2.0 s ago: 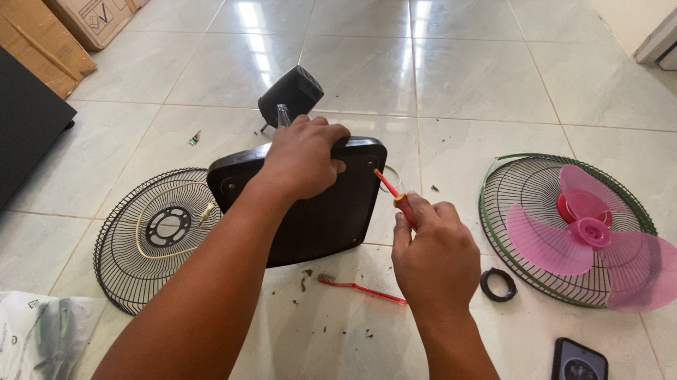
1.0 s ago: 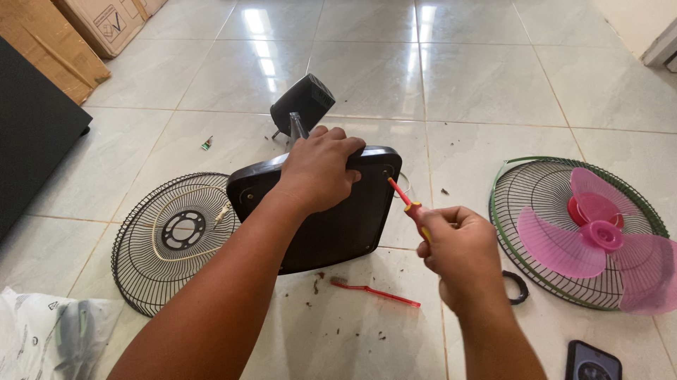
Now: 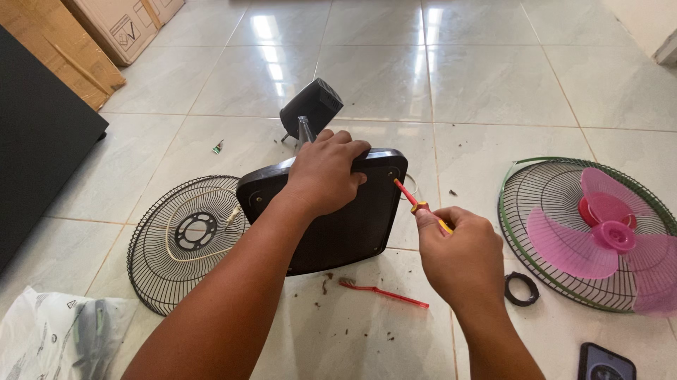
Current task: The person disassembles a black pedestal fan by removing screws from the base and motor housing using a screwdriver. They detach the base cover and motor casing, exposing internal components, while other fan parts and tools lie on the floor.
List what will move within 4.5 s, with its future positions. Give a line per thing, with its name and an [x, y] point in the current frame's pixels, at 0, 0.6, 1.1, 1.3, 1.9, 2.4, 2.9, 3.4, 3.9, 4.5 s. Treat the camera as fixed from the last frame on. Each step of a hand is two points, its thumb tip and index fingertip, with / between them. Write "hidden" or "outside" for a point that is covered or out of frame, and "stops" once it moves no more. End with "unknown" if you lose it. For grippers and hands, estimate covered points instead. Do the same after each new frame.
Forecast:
black fan body: [330, 220] [327, 218] [314, 175] [330, 172] stops
red and yellow screwdriver: [423, 211] [438, 250] [429, 281] [418, 269] [427, 277] [434, 284] stops
left hand: [364, 181]/[366, 151] [360, 185]/[366, 144] [368, 187]/[368, 146] [362, 215]/[363, 174] [340, 296]/[335, 213] outside/[265, 296] outside/[203, 358] outside/[202, 333] outside/[189, 282] [181, 201]/[204, 211]
right hand: [423, 221]/[428, 237] [439, 255]/[444, 265] [427, 302]/[439, 297] [420, 281]/[439, 268] [381, 298]/[407, 234] outside/[405, 308] outside/[436, 341] outside/[524, 330] outside/[531, 286] [425, 302]/[450, 274]

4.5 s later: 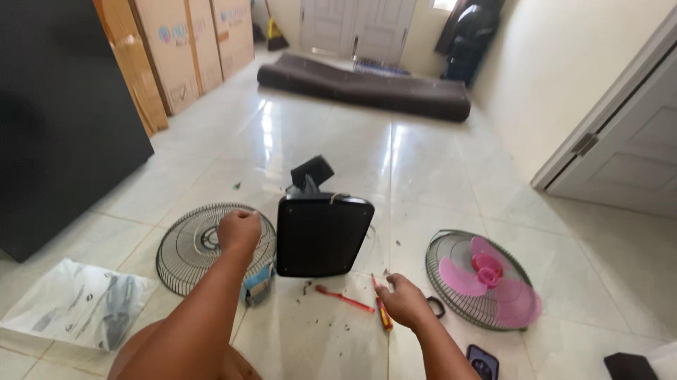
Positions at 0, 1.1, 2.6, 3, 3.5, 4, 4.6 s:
black fan body: [320, 218] [315, 233] [312, 220] [315, 221] [329, 240] [332, 241] [330, 254]
left hand: [259, 213]/[261, 225] [288, 239]/[265, 225] [273, 267]/[270, 263] [266, 279]/[279, 263] [270, 301]/[281, 282] [262, 272]/[263, 259] [318, 276]/[311, 248]
right hand: [377, 287]/[391, 281] [368, 237]/[376, 243] [351, 229]/[346, 233] [354, 255]/[354, 255] [366, 293]/[367, 292] [354, 305]/[362, 288] [346, 320]/[344, 313]

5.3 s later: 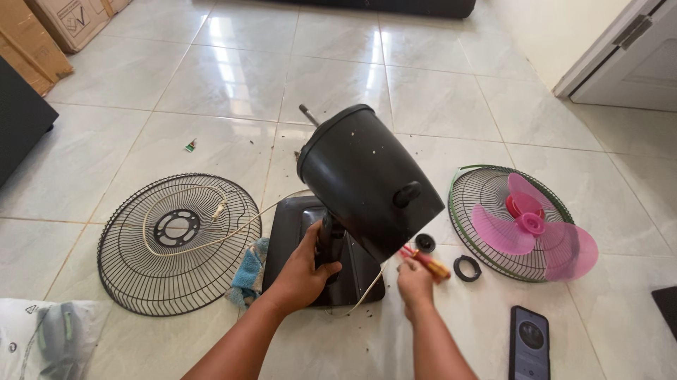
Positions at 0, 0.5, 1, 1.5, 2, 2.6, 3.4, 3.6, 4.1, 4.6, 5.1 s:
black fan body: [338, 216] [336, 211] [357, 231] [373, 227] [357, 210] [340, 208] [329, 206] [325, 209] [339, 211] [344, 210] [357, 200]
red and yellow screwdriver: [427, 263] [436, 248] stops
left hand: [337, 268]/[328, 224] [323, 253]/[306, 218] [325, 283]/[336, 249] [322, 225]/[315, 198] [329, 180]/[322, 189] [283, 227]/[289, 240] [337, 239]/[320, 196] [336, 240]/[318, 199] [341, 252]/[322, 205] [285, 217]/[284, 195] [290, 214]/[291, 189]
right hand: [400, 266]/[401, 259] [404, 264]/[406, 263] [332, 235]/[342, 233] [342, 230]/[352, 219] [333, 220]/[343, 214] [365, 256]/[377, 262] [347, 234]/[425, 174] [327, 235]/[419, 181] [393, 237]/[452, 190] [311, 201]/[341, 193] [344, 202]/[344, 191]

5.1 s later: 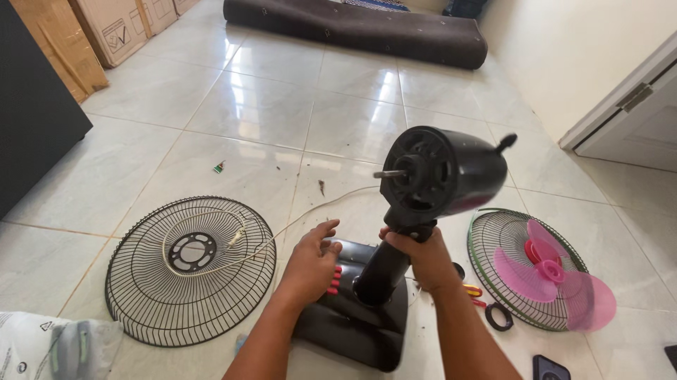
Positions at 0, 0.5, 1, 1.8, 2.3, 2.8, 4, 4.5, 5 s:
black fan body: [402, 237] [393, 235] [406, 230] [376, 222] [365, 226] [374, 225] stops
red and yellow screwdriver: [471, 290] [471, 290] [471, 290] [471, 290] [471, 290] [452, 290] [423, 288] [424, 282] [425, 282]
red toothbrush: [478, 303] [478, 303] [478, 303] [478, 303] [478, 303] [450, 296] [437, 332] [435, 339] [427, 326]
left hand: [338, 246]/[337, 222] [381, 290]/[368, 240] [405, 288]/[377, 251] [335, 281]/[330, 256] [343, 282]/[330, 255] [371, 260]/[350, 242] [389, 288]/[364, 256] [378, 289]/[358, 270] [352, 279]/[333, 299]
right hand: [391, 238]/[389, 227] [406, 217]/[387, 207] [386, 235]/[397, 205] [373, 207]/[378, 193] [381, 237]/[396, 212] [466, 307]/[470, 287] [433, 309]/[439, 301] [437, 294]/[441, 290] [429, 285]/[429, 283]

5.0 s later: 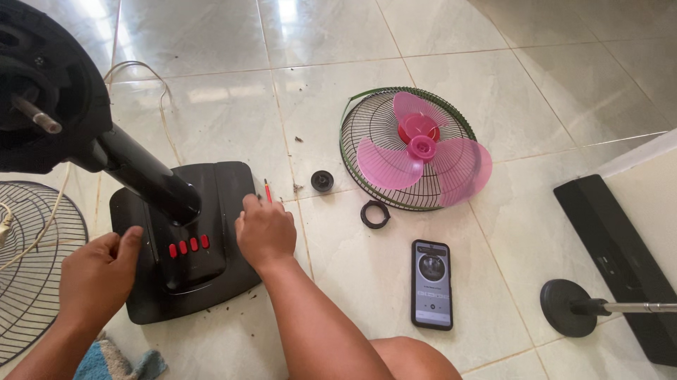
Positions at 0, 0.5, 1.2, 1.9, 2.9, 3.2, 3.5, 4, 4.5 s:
red and yellow screwdriver: [269, 196] [269, 196] [269, 196] [269, 196] [269, 196] [269, 196] [269, 196] [269, 196] [267, 221]
red toothbrush: [268, 254] [265, 240] stops
left hand: [135, 240]/[118, 271] [154, 238]/[127, 212] [139, 229]/[135, 240] [149, 231]/[128, 216] [152, 227]/[107, 193] [132, 226]/[84, 189] [106, 227]/[65, 190] [47, 236]/[9, 187] [72, 225]/[33, 175]
right hand: [242, 215]/[246, 211] [230, 208]/[243, 225] [239, 212]/[243, 212] [231, 212]/[244, 205] [241, 200]/[249, 199] [253, 211]/[264, 207] [242, 220]/[261, 214] [278, 248]/[306, 236] [258, 231]/[275, 232]

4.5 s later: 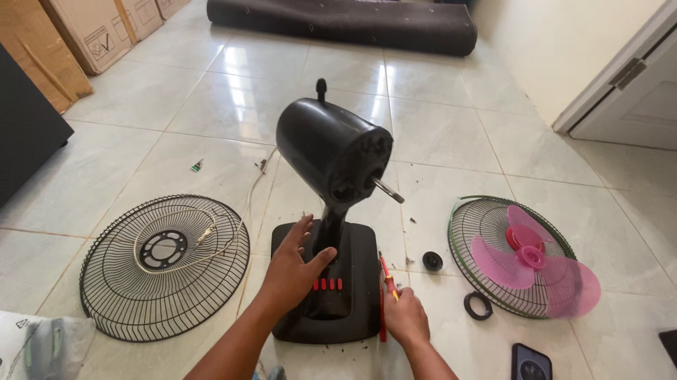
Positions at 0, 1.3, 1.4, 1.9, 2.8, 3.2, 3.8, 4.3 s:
black fan body: [332, 220] [350, 237] [352, 239] [368, 235] [351, 246] [350, 256] [348, 255] [353, 247]
red and yellow screwdriver: [390, 286] [445, 238] [440, 237] [439, 228] [419, 224] [397, 209] [430, 227] [421, 235]
left hand: [334, 250]/[310, 213] [362, 232]/[346, 221] [351, 231]/[321, 178] [355, 148]/[374, 130] [344, 146]/[370, 137] [343, 154]/[371, 145] [340, 148]/[365, 140] [347, 147]/[371, 140]
right hand: [391, 292]/[400, 297] [461, 249]/[477, 238] [454, 251]/[472, 237] [468, 235]/[464, 233] [431, 216]/[405, 239] [420, 251]/[427, 225] [453, 274]/[496, 248] [432, 289]/[479, 267]

